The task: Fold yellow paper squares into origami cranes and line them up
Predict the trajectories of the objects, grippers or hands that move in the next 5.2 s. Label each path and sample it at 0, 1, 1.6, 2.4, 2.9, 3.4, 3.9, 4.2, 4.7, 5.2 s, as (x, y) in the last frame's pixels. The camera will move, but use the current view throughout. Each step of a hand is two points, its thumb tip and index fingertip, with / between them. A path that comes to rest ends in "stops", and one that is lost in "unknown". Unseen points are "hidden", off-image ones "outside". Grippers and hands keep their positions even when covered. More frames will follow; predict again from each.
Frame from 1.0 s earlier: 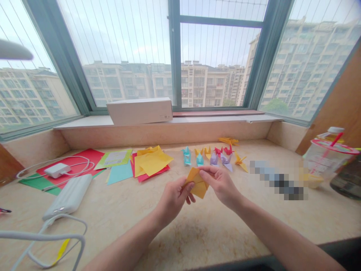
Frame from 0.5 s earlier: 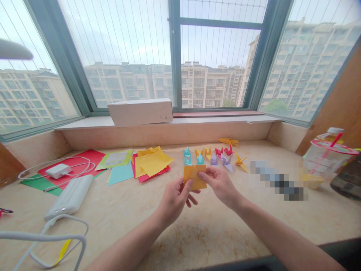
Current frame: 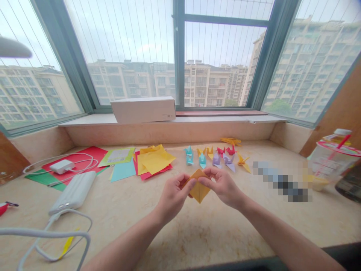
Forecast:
partly folded yellow origami paper: (199, 186) (197, 184) (196, 189) (196, 185) (198, 189) (199, 190) (197, 187) (197, 188) (201, 185) (197, 176)
left hand: (198, 182)/(196, 186) (202, 187)/(201, 186) (195, 177)/(198, 184) (197, 180)/(191, 186) (197, 180)/(197, 185) (195, 179)/(201, 185) (191, 175)/(196, 186) (194, 176)/(196, 185) (198, 179)/(200, 184) (194, 176)/(191, 178)
right hand: (199, 180)/(198, 180) (197, 181)/(199, 178) (199, 180)/(196, 180) (196, 184)/(194, 174) (202, 180)/(198, 179) (205, 181)/(197, 178) (202, 180)/(196, 178) (202, 179)/(195, 176) (202, 174)/(204, 157) (197, 180)/(196, 175)

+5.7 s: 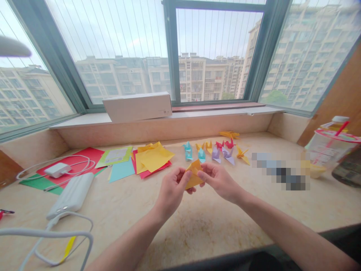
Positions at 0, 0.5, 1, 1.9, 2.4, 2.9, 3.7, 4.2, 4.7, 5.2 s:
partly folded yellow origami paper: (194, 174) (193, 177) (193, 178) (198, 179) (202, 174) (202, 172) (202, 176) (203, 180) (196, 173) (194, 173)
left hand: (193, 171)/(193, 177) (194, 172)/(190, 181) (193, 172)/(191, 181) (193, 173)/(197, 188) (191, 172)/(192, 184) (195, 175)/(195, 180) (197, 177)/(196, 184) (198, 177)/(197, 185) (191, 170)/(198, 175) (188, 168)/(196, 171)
right hand: (196, 175)/(193, 172) (193, 179)/(196, 182) (194, 179)/(196, 182) (196, 176)/(195, 178) (201, 169)/(198, 172) (201, 168)/(198, 172) (200, 171)/(199, 175) (201, 170)/(205, 177) (200, 181)/(192, 178) (198, 181)/(189, 174)

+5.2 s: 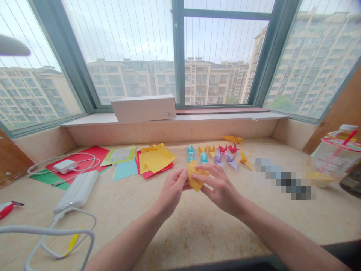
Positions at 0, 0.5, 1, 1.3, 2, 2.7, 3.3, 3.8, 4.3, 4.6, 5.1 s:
left hand: (191, 170)/(198, 173) (197, 178)/(192, 168) (191, 170)/(196, 175) (193, 173)/(195, 174) (192, 174)/(185, 166) (189, 179)/(192, 165) (190, 178)/(192, 165) (193, 174)/(192, 166) (195, 175)/(192, 163) (193, 175)/(193, 164) (193, 184)/(196, 170)
right hand: (200, 184)/(192, 176) (201, 175)/(197, 171) (201, 176)/(201, 171) (199, 179)/(197, 168) (205, 171)/(203, 160) (202, 188)/(195, 171) (205, 186)/(194, 183) (204, 186)/(198, 185) (202, 184)/(201, 186) (202, 184)/(202, 186) (204, 180)/(205, 181)

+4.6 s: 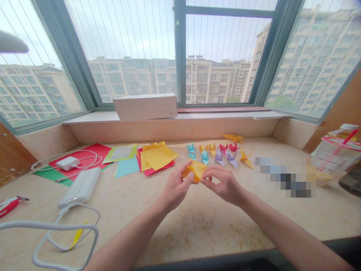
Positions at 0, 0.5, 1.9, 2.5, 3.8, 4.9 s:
partly folded yellow origami paper: (195, 172) (197, 175) (195, 181) (201, 182) (197, 179) (201, 179)
left hand: (195, 173)/(194, 161) (194, 181)/(198, 168) (197, 176)/(198, 173) (201, 182)/(202, 173) (195, 172)/(197, 178) (187, 166)/(195, 171)
right hand: (203, 181)/(203, 183) (206, 177)/(206, 178) (201, 186)/(200, 171) (205, 173)/(206, 168) (202, 179)/(195, 172) (205, 185)/(194, 174)

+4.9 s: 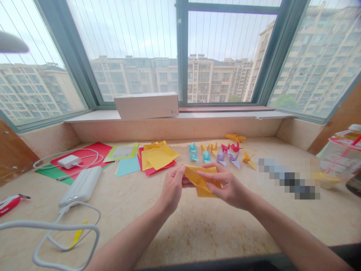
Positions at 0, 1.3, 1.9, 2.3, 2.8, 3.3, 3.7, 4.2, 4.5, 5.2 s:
partly folded yellow origami paper: (203, 180) (203, 181) (203, 178) (202, 182) (204, 181) (202, 180) (204, 178) (208, 191) (194, 168) (203, 176)
left hand: (188, 166)/(197, 172) (190, 166)/(198, 175) (186, 165)/(194, 167) (186, 166)/(194, 166) (191, 168)/(198, 171) (194, 169)/(199, 177) (192, 167)/(193, 170) (209, 188)/(207, 197) (194, 167)/(193, 169) (207, 179)/(204, 174)
right hand: (208, 186)/(196, 175) (208, 187)/(196, 177) (209, 183)/(200, 178) (209, 173)/(202, 159) (205, 179)/(203, 161) (206, 178)/(207, 155) (208, 174)/(204, 163) (207, 183)/(204, 181) (215, 166)/(213, 152) (209, 172)/(210, 161)

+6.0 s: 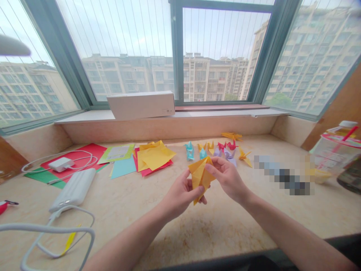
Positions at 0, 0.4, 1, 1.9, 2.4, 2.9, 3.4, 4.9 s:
partly folded yellow origami paper: (201, 176) (202, 176) (198, 186) (201, 191) (205, 174) (209, 169) (207, 164) (204, 162)
left hand: (208, 188)/(205, 172) (208, 188)/(205, 175) (200, 175)/(207, 185) (204, 180)/(201, 193) (209, 184)/(208, 189) (207, 184)/(207, 178) (199, 175)/(198, 176) (187, 166)/(187, 164)
right hand: (206, 165)/(204, 165) (209, 163)/(207, 166) (205, 169)/(202, 170) (203, 171)/(200, 173) (211, 161)/(208, 164) (216, 156)/(214, 160) (218, 155)/(216, 156) (218, 156)/(216, 154)

